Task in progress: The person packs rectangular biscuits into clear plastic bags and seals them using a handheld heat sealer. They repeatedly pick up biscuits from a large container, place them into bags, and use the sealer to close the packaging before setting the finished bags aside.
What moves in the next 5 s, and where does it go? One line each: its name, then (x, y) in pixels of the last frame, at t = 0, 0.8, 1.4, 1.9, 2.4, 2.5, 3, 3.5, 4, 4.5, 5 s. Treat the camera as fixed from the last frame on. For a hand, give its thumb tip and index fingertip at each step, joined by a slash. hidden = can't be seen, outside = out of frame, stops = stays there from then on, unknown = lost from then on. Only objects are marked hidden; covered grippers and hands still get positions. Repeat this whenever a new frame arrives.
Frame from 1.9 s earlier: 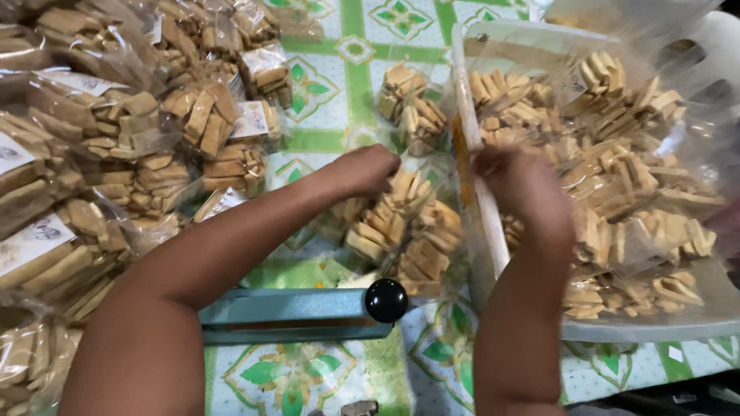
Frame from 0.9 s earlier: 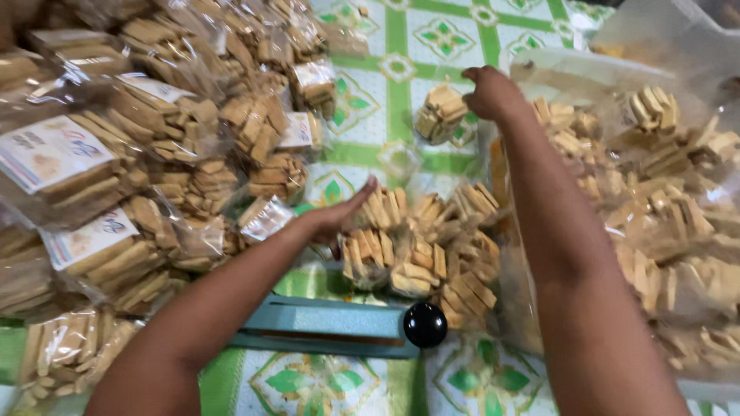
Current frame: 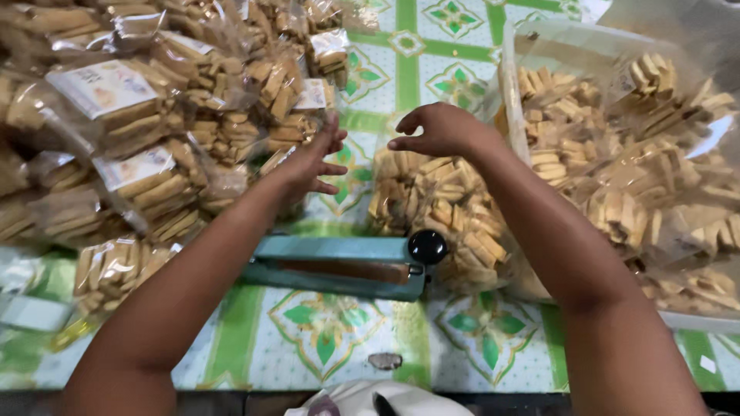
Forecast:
clear bag of biscuits: (400, 169) (349, 188) (327, 337) (344, 341) (347, 339) (345, 339) (338, 341) (343, 345) (344, 338) (356, 346) (351, 343)
left hand: (333, 119)/(344, 135) (217, 387)/(235, 312) (335, 397)/(288, 308) (364, 398)/(309, 325) (361, 378)/(303, 305) (359, 374)/(309, 304) (358, 376)/(317, 298) (362, 380)/(318, 307) (337, 376)/(315, 298) (380, 395)/(326, 308) (313, 312)/(330, 309)
right hand: (399, 147)/(407, 132) (448, 88)/(439, 92) (373, 394)/(387, 318) (354, 380)/(363, 302) (364, 373)/(384, 323) (383, 365)/(363, 339) (355, 355)/(362, 347) (368, 343)/(360, 325) (423, 301)/(410, 284) (408, 321)/(377, 285) (373, 303)/(366, 301)

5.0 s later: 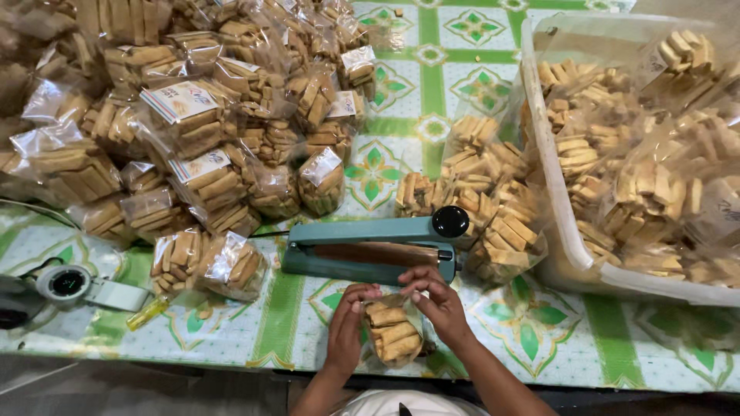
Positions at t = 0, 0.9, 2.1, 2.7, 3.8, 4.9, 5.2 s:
left hand: (357, 303)/(373, 301) (388, 341)/(385, 329) (379, 341)/(384, 339) (387, 353)/(383, 326) (389, 340)/(373, 299) (373, 343)/(354, 283) (388, 353)/(375, 308)
right hand: (413, 297)/(406, 295) (416, 329)/(414, 317) (415, 324)/(411, 315) (410, 338)/(407, 327) (401, 334)/(395, 321) stops

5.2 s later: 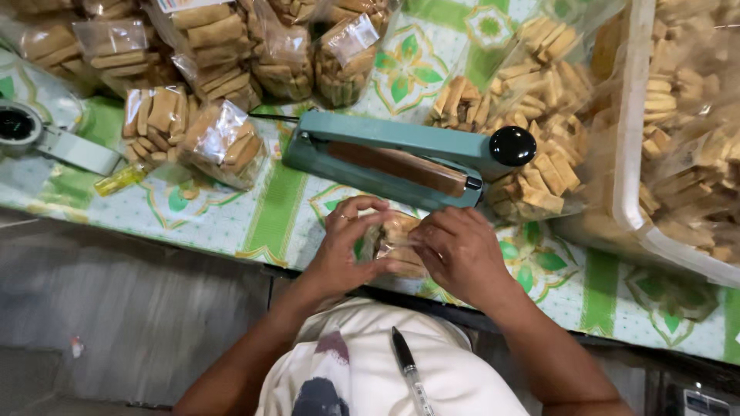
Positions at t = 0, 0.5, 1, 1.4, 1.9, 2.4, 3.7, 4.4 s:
teal heat sealer with black knob: (395, 157) (395, 157) (395, 157) (394, 167) (385, 187) (387, 177) (376, 182) (384, 166)
clear bag of biscuits: (398, 244) (393, 245) (411, 250) (393, 222) (383, 239) (381, 239) (384, 236) (387, 229)
left hand: (394, 271)/(387, 223) (386, 249)/(382, 245) (418, 286)/(398, 218) (399, 216)/(398, 219) (389, 236)/(387, 233) (388, 243)/(380, 229) (374, 244)/(368, 217) (400, 227)/(398, 215)
right hand: (414, 253)/(412, 245) (406, 255)/(400, 238) (429, 217)/(423, 206) (411, 156)/(401, 158) (400, 204)/(401, 197) (434, 144)/(416, 139) (418, 181)/(417, 181) (433, 136)/(422, 143)

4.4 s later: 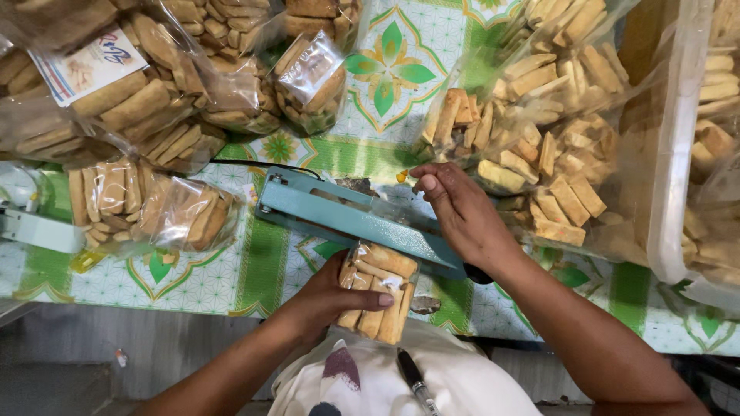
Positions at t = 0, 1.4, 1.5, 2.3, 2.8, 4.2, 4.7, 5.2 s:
teal heat sealer with black knob: (364, 224) (379, 230) stops
clear bag of biscuits: (376, 291) (375, 283) (375, 284) (373, 280) (375, 287) (366, 291) (275, 293) (441, 5)
clear bag of biscuits: (456, 124) (456, 124) (456, 124) (456, 124) (456, 124) (456, 124) (456, 124) (471, 126)
left hand: (388, 301)/(391, 261) (386, 291)/(385, 257) (384, 292)/(385, 258) (381, 290)/(380, 256) (383, 344)/(344, 244) (384, 358)/(322, 264) (329, 314)/(300, 296) (463, 31)/outside
right hand: (424, 180)/(415, 174) (411, 188)/(396, 192) (405, 208)/(395, 206) (416, 226)/(400, 212) (393, 279)/(392, 263) (375, 343)/(403, 255) (475, 309)/(459, 274) (491, 168)/(505, 133)

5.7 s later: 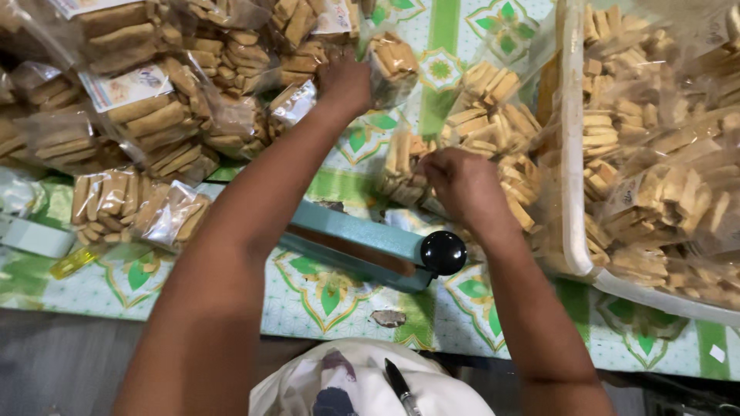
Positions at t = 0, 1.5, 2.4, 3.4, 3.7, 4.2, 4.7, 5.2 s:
clear bag of biscuits: (408, 164) (326, 312) (340, 306) (346, 317) (348, 313) (343, 317) (334, 325) (329, 306)
left hand: (377, 100)/(369, 64) (342, 354)/(301, 276) (353, 352)/(313, 274) (315, 298)/(329, 294) (319, 304)/(314, 302) (335, 366)/(318, 342) (329, 347)/(326, 339) (347, 361)/(277, 288)
right hand: (424, 169)/(422, 162) (370, 347)/(344, 333) (389, 331)/(386, 306) (370, 294)/(362, 294) (373, 294)/(373, 290) (377, 363)/(375, 328) (360, 341)/(357, 329) (365, 328)/(359, 309)

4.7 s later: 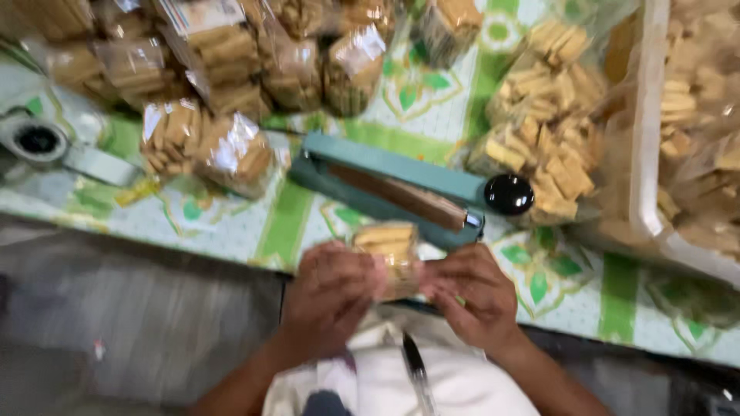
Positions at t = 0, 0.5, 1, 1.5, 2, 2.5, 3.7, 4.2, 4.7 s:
clear bag of biscuits: (387, 258) (375, 247) (377, 243) (379, 243) (380, 246) (386, 251) (381, 249) (375, 244) (372, 248)
left hand: (386, 273)/(386, 264) (388, 303)/(332, 216) (398, 285)/(346, 206) (402, 274)/(360, 204) (392, 287)/(359, 211) (401, 303)/(361, 203) (373, 259)/(372, 254) (359, 259)/(362, 251) (364, 257)/(366, 249)
right hand: (415, 274)/(416, 261) (422, 263)/(420, 240) (390, 237)/(394, 235) (390, 240)/(387, 225) (403, 235)/(402, 219) (437, 273)/(417, 198) (407, 281)/(406, 256) (408, 260)/(403, 248) (398, 260)/(393, 247)

